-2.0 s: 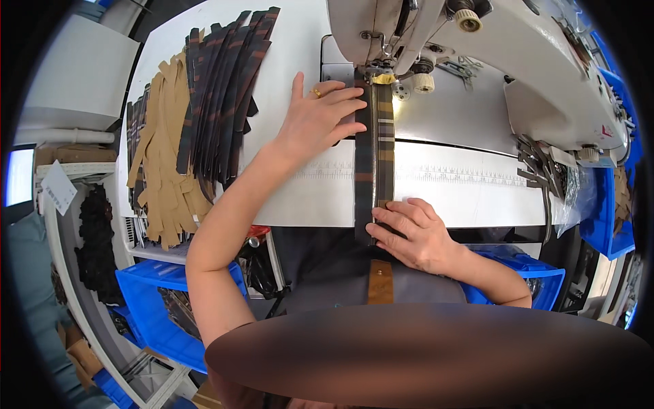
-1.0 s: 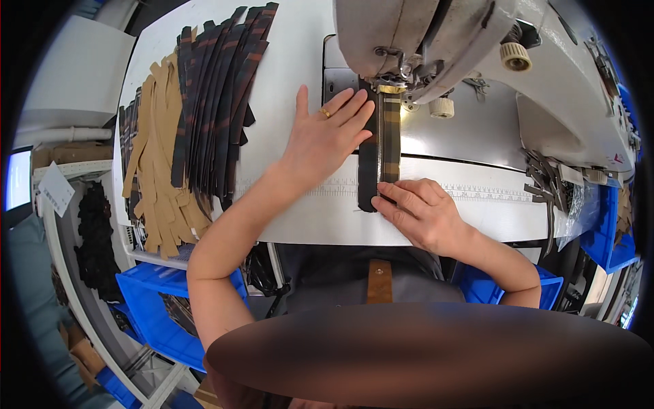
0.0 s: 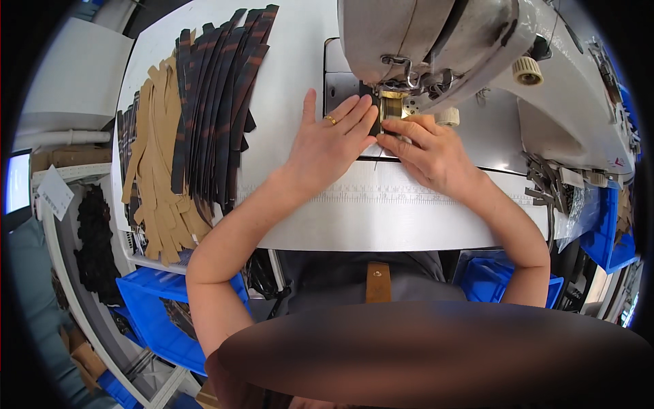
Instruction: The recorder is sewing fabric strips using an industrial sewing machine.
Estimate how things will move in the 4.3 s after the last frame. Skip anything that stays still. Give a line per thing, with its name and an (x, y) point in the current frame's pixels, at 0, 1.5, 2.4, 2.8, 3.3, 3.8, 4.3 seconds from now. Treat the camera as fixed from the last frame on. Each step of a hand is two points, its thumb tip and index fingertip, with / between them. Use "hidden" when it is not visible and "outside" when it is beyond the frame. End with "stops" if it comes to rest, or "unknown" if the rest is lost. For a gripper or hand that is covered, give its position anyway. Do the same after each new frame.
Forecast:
zipper panel with sewn plaid and tan strips: (382, 104) hidden (215, 208) (205, 239) (249, 248) (303, 259) (303, 256)
left hand: (367, 141)/(369, 111) (335, 98)/(339, 76) (201, 189)/(217, 187) (195, 229)/(214, 233) (249, 256)/(272, 267) (313, 267)/(316, 283) (308, 265)/(315, 283)
right hand: (397, 152)/(384, 137) (419, 145)/(417, 137) (424, 135)/(419, 126) (410, 87)/(403, 82) (367, 145)/(357, 137) (329, 212)/(322, 206) (320, 205)/(321, 201)

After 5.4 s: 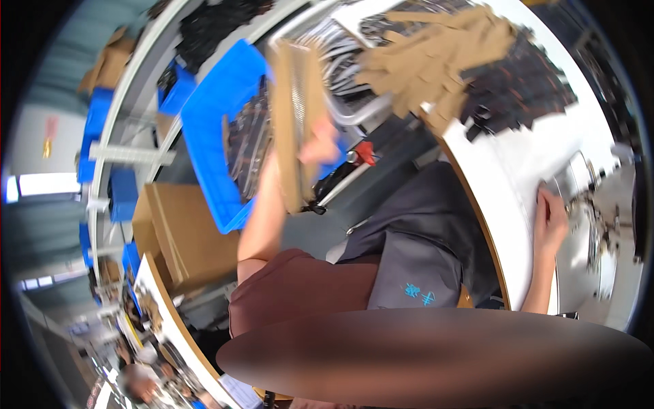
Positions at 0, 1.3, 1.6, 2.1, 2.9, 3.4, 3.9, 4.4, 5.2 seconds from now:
tan fabric strip: hidden (512, 76) (499, 200) (506, 205) (509, 202) (538, 212) (538, 212) (518, 212) (524, 224)
dark olive zipper: hidden hidden hidden hidden (546, 347) (544, 271) (537, 275) (536, 262) (533, 254)
left hand: (291, 114)/(300, 127) (483, 103)/(484, 99) (475, 231)/(479, 227) (496, 214)/(525, 208) (535, 189)/(550, 183) (518, 296)/(508, 302) (508, 291)/(495, 301) (533, 206)/(557, 195) (534, 220)/(555, 200)
right hand: (543, 194)/(543, 188) (519, 204)/(527, 185) (502, 226)/(518, 207) (522, 243)/(537, 231) (546, 361)/(552, 360) (519, 287)/(535, 282) (533, 274)/(549, 258) (535, 269)/(557, 251) (558, 231)/(570, 215)

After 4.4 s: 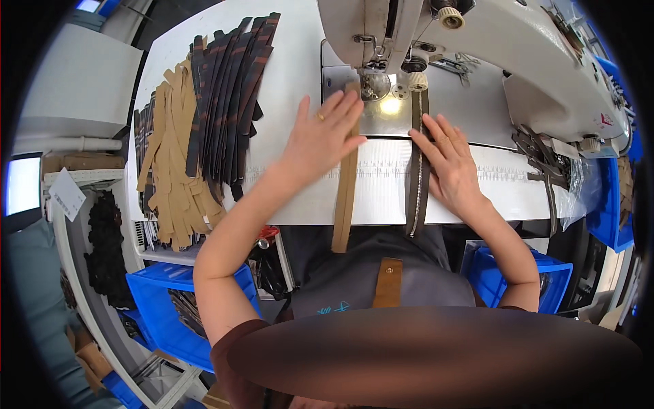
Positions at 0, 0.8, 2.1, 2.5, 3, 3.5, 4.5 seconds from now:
tan fabric strip: (348, 167) (363, 166) (365, 163) (363, 165) (365, 164) (372, 173) (372, 168)
dark olive zipper: (419, 164) (408, 162) (387, 158) (379, 159) (382, 159) (389, 169) (391, 162)
left hand: (358, 138)/(360, 102) (373, 143)/(365, 107) (363, 125)/(361, 106) (355, 119)/(362, 104) (359, 119)/(364, 102) (368, 120)/(369, 106) (149, 108)/(144, 103)
right hand: (429, 164)/(421, 131) (405, 113)/(392, 91) (393, 119)/(386, 108) (385, 122)/(378, 113) (387, 124)/(380, 110) (385, 124)/(378, 104) (390, 123)/(382, 105)

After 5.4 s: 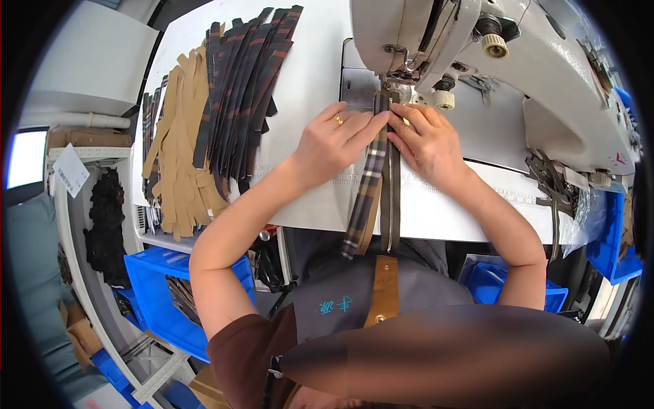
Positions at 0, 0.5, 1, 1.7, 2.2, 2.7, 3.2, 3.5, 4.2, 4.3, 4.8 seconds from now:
tan fabric strip: (378, 189) (377, 183) (374, 182) (376, 181) (379, 183) (380, 183) (380, 183) (381, 184) (381, 181) (382, 181) (366, 170)
left hand: (359, 135)/(381, 116) (367, 120)/(382, 107) (366, 119)/(385, 107) (366, 124)/(384, 108) (373, 129)/(385, 111) (374, 127)/(386, 109) (368, 125)/(386, 105) (382, 124)/(386, 105) (367, 125)/(385, 106) (368, 126)/(386, 107) (372, 123)/(387, 103)
right hand: (392, 135)/(391, 115) (391, 140)/(391, 116) (392, 139)/(391, 114) (392, 139)/(392, 113) (399, 133)/(397, 109) (398, 128)/(398, 99) (399, 125)/(399, 98) (400, 121)/(402, 96) (400, 125)/(399, 101) (401, 124)/(400, 102) (409, 116)/(398, 89)

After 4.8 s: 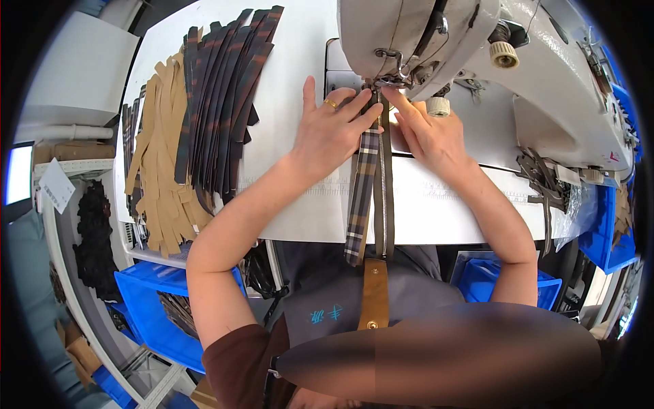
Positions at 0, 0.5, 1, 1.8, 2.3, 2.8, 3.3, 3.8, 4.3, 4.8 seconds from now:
tan fabric strip: (355, 178) (353, 177) (366, 179) (366, 183) (371, 179) (372, 178) (373, 175) (372, 175) (371, 177) (371, 171)
plaid fabric strip: (364, 178) (362, 175) (349, 171) (353, 176) (367, 177) (369, 175) (370, 174) (370, 173) (369, 176) (369, 170)
left hand: (360, 128)/(375, 107) (357, 122)/(375, 104) (349, 228)/(357, 212) (346, 229)/(364, 221) (345, 223)/(365, 216) (351, 226)/(370, 219) (359, 227)/(367, 218) (359, 224)/(368, 214) (365, 140)/(363, 113) (364, 135)/(362, 111)
right hand: (398, 120)/(387, 92) (398, 117)/(385, 92) (397, 253)/(387, 238) (382, 252)/(380, 246) (384, 253)/(384, 252) (385, 255)/(385, 249) (396, 229)/(379, 214) (398, 240)/(377, 228) stops

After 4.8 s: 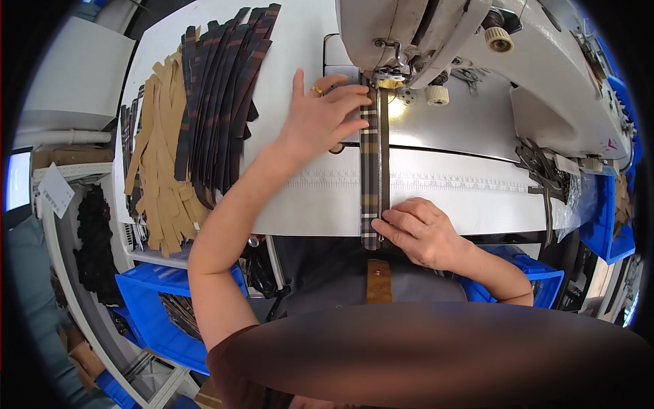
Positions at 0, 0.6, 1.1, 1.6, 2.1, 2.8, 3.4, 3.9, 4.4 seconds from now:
tan fabric strip: (371, 164) (370, 135) (369, 112) hidden hidden hidden hidden hidden hidden
dark olive zipper: (382, 162) (382, 134) (380, 112) (381, 100) (380, 97) (381, 93) (378, 89) (376, 87) hidden
plaid fabric strip: (369, 163) (368, 137) (368, 115) (369, 96) (366, 90) (368, 82) (365, 81) (366, 81) hidden
left hand: (363, 129)/(361, 105) (363, 127)/(365, 105) (366, 129)/(367, 100) (362, 127)/(369, 100) (360, 126)/(369, 109) (363, 115)/(370, 94) (356, 115)/(365, 100) (357, 108)/(361, 92) outside
right hand: (397, 237)/(379, 220) (399, 210)/(379, 188) (396, 173)/(379, 151) (397, 138)/(377, 120) (397, 132)/(380, 115) (398, 117)/(388, 102) (397, 114)/(387, 98) (394, 109)/(381, 93) (417, 115)/(415, 104)

